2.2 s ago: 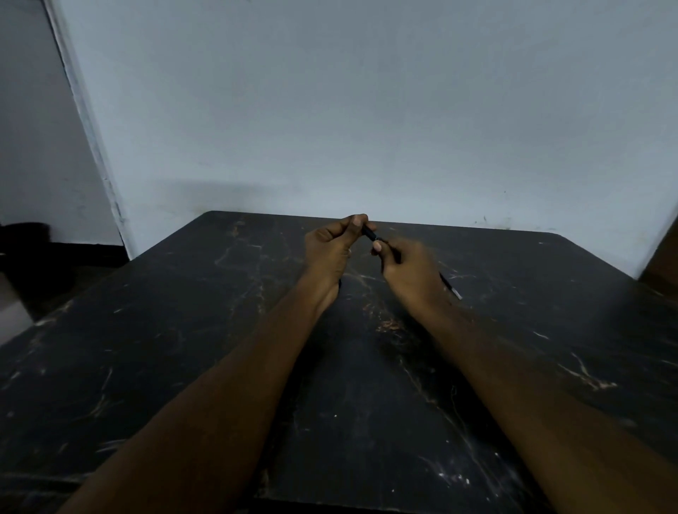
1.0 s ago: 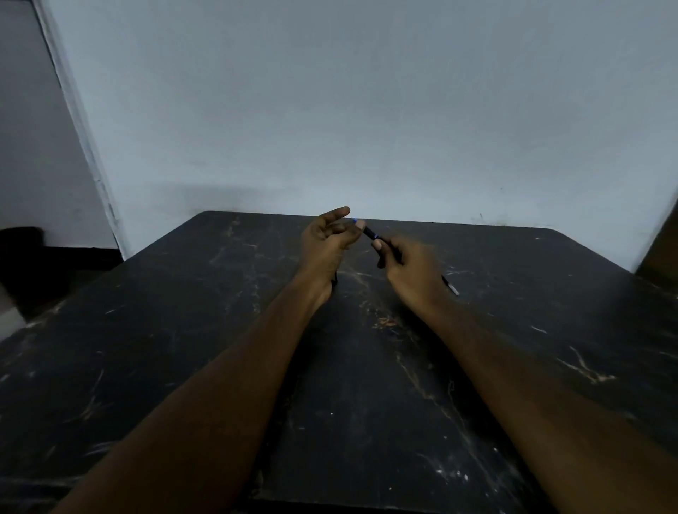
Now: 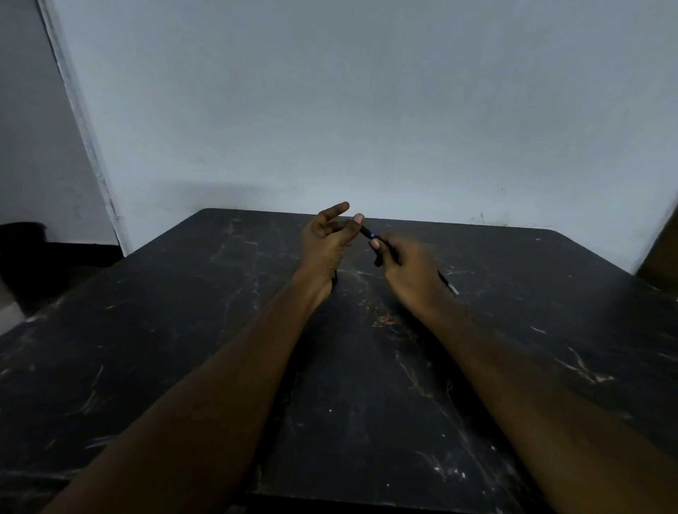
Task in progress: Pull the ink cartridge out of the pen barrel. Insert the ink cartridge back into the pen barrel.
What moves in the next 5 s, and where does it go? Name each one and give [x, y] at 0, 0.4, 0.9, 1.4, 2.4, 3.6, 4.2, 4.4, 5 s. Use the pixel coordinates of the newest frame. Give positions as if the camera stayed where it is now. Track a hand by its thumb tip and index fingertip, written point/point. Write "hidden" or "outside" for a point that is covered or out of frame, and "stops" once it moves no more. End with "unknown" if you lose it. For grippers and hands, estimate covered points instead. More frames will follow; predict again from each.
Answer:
black pen barrel: [389, 248] [391, 247] [390, 249] [390, 247] [402, 242] [400, 247] [402, 253] [415, 245] [410, 245]
black and blue pen tip section: [362, 229] [363, 227] [359, 227] [359, 223] [343, 250] [343, 277] stops
blue ink cartridge: hidden hidden hidden hidden [380, 225] [374, 232] [357, 230] [353, 231] [384, 235]
left hand: [359, 217]/[351, 207] [356, 221]/[356, 205] [357, 215]/[358, 221] [358, 214]/[364, 218] [352, 237]/[336, 231] [356, 216]/[358, 228] [324, 207]/[328, 215] [319, 210]/[324, 218] [341, 218]/[343, 227]
right hand: [375, 239]/[373, 254] [377, 238]/[374, 252] [372, 243]/[370, 249] [377, 243]/[371, 237] [390, 234]/[392, 245] [385, 238]/[388, 248] [390, 257]/[390, 251] [404, 242]/[404, 246] [389, 240]/[398, 257]

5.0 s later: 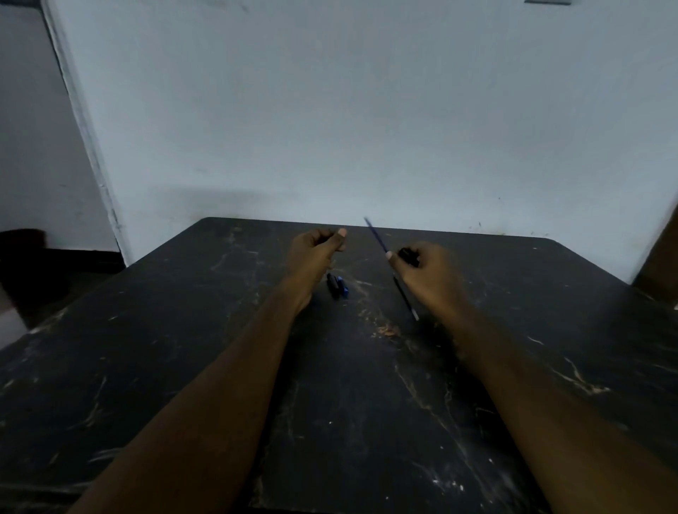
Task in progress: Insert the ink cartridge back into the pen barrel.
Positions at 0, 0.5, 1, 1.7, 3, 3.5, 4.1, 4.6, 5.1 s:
black pen barrel: [409, 256] [459, 271] [457, 273] [407, 269] [401, 257] [405, 249] [398, 263] stops
blue ink cartridge: [383, 246] [445, 274] [443, 282] hidden hidden hidden hidden hidden [451, 290]
blue ink cartridge: [406, 298] [406, 298] [406, 298] [404, 297] [379, 265] [342, 232] [342, 234] [343, 234] [368, 246]
left hand: [341, 230]/[343, 238] [347, 260]/[346, 259] [346, 263]/[344, 263] [340, 272]/[337, 276] [364, 239]/[366, 252] [318, 216]/[325, 224] [319, 215]/[328, 226] [323, 215]/[332, 226] [362, 235]/[362, 247]
right hand: [388, 251]/[398, 268] [446, 273]/[458, 280] [446, 274]/[455, 280] [391, 262]/[401, 278] [374, 252]/[394, 279] [393, 246]/[391, 260] [380, 260]/[379, 254] stops

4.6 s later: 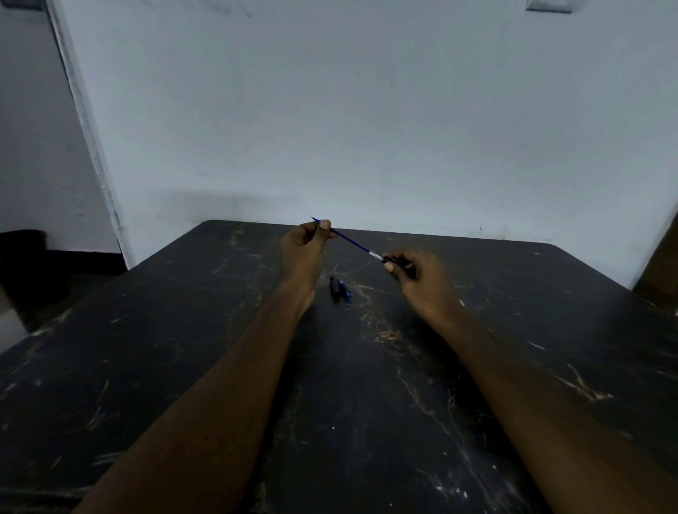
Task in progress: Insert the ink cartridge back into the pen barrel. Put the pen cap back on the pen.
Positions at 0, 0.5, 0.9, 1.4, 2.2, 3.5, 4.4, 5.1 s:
black and blue pen tip section: [344, 290] [344, 290] [344, 290] [344, 290] [347, 292] [330, 234] [355, 248] [365, 248]
blue ink cartridge: [349, 240] [372, 251] [372, 252] [371, 250] [374, 247] [365, 253] [371, 257] hidden
left hand: [326, 219]/[334, 230] [365, 239]/[365, 251] [371, 242]/[373, 253] [358, 236]/[360, 246] [351, 279]/[343, 276] [320, 225]/[322, 225] [350, 236]/[349, 238] [359, 238]/[360, 237]

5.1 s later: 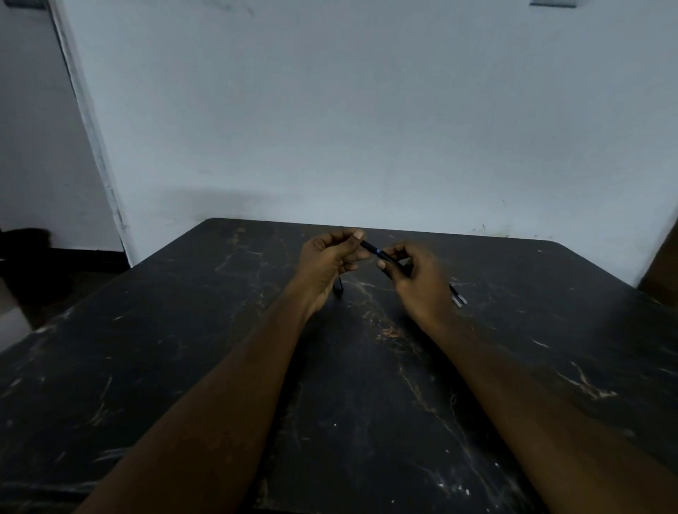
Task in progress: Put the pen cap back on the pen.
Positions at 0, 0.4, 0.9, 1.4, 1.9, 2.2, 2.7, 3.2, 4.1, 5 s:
black pen cap: [338, 286] [338, 286] [338, 286] [338, 286] [338, 286] [338, 286] [338, 286] [338, 286] [338, 286] [329, 236]
left hand: [361, 235]/[362, 235] [361, 238]/[367, 232] [361, 233]/[363, 238] [362, 233]/[364, 241] [362, 241]/[365, 236] [362, 235]/[364, 245] [366, 235]/[366, 244] [363, 237]/[367, 242] [345, 233]/[339, 255] [319, 234]/[336, 240]

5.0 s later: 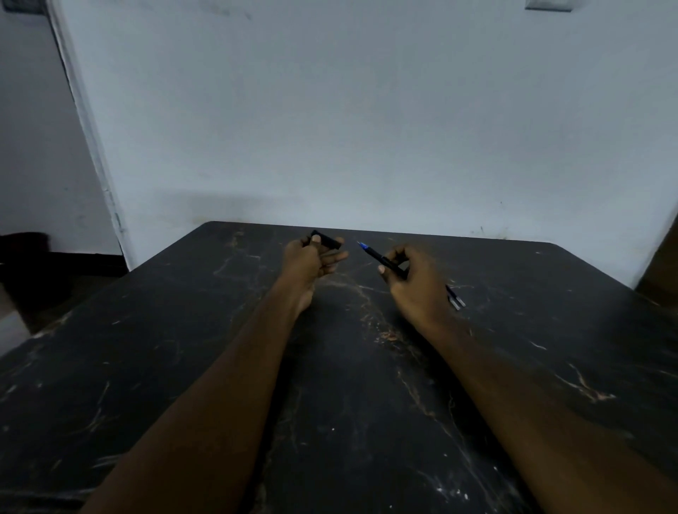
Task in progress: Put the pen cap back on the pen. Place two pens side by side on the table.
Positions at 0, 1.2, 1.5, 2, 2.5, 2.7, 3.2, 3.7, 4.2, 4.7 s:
black pen barrel: [398, 271] [392, 272] [393, 275] [391, 275] [391, 274] [367, 298] [367, 314] [362, 309] [369, 312] [357, 311]
black pen cap: [326, 240] [356, 254] [357, 259] [357, 258] [360, 257] [349, 263] [349, 282] hidden hidden hidden
blue ink cartridge: [453, 295] [453, 295] [453, 295] [453, 295] [453, 295] [453, 295] [453, 295] [453, 295] [440, 282] [409, 295]
blue ink cartridge: [452, 301] [452, 301] [452, 301] [452, 301] [452, 301] hidden hidden hidden [433, 282] [407, 298]
black capped pen: hidden hidden hidden hidden hidden [426, 296] [413, 297] [378, 306] [378, 310] [364, 310]
left hand: [317, 237]/[333, 244] [349, 243]/[355, 246] [350, 249]/[351, 254] [351, 249]/[351, 255] [350, 246]/[349, 247] [344, 246]/[345, 250] [368, 277]/[354, 275] [362, 273]/[357, 279] [381, 285]/[372, 279] [368, 285]/[369, 278]
right hand: [381, 266]/[387, 261] [373, 262]/[374, 262] [371, 265]/[375, 266] [372, 265]/[375, 273] [378, 261]/[383, 270] [414, 257]/[419, 275] [404, 286]/[410, 291] [377, 287]/[375, 295] [431, 284]/[443, 295] [407, 290]/[418, 308]

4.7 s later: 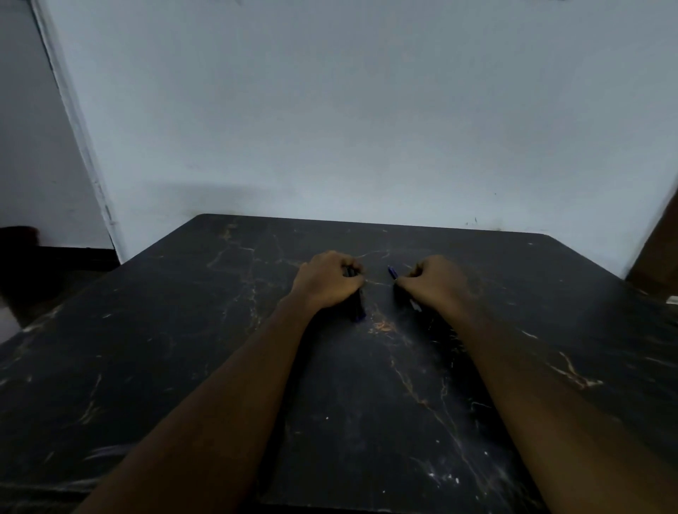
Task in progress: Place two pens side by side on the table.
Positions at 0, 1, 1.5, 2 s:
right hand: [401, 281]/[411, 298] [389, 266]/[400, 299] [389, 276]/[398, 294] [390, 271]/[402, 293]

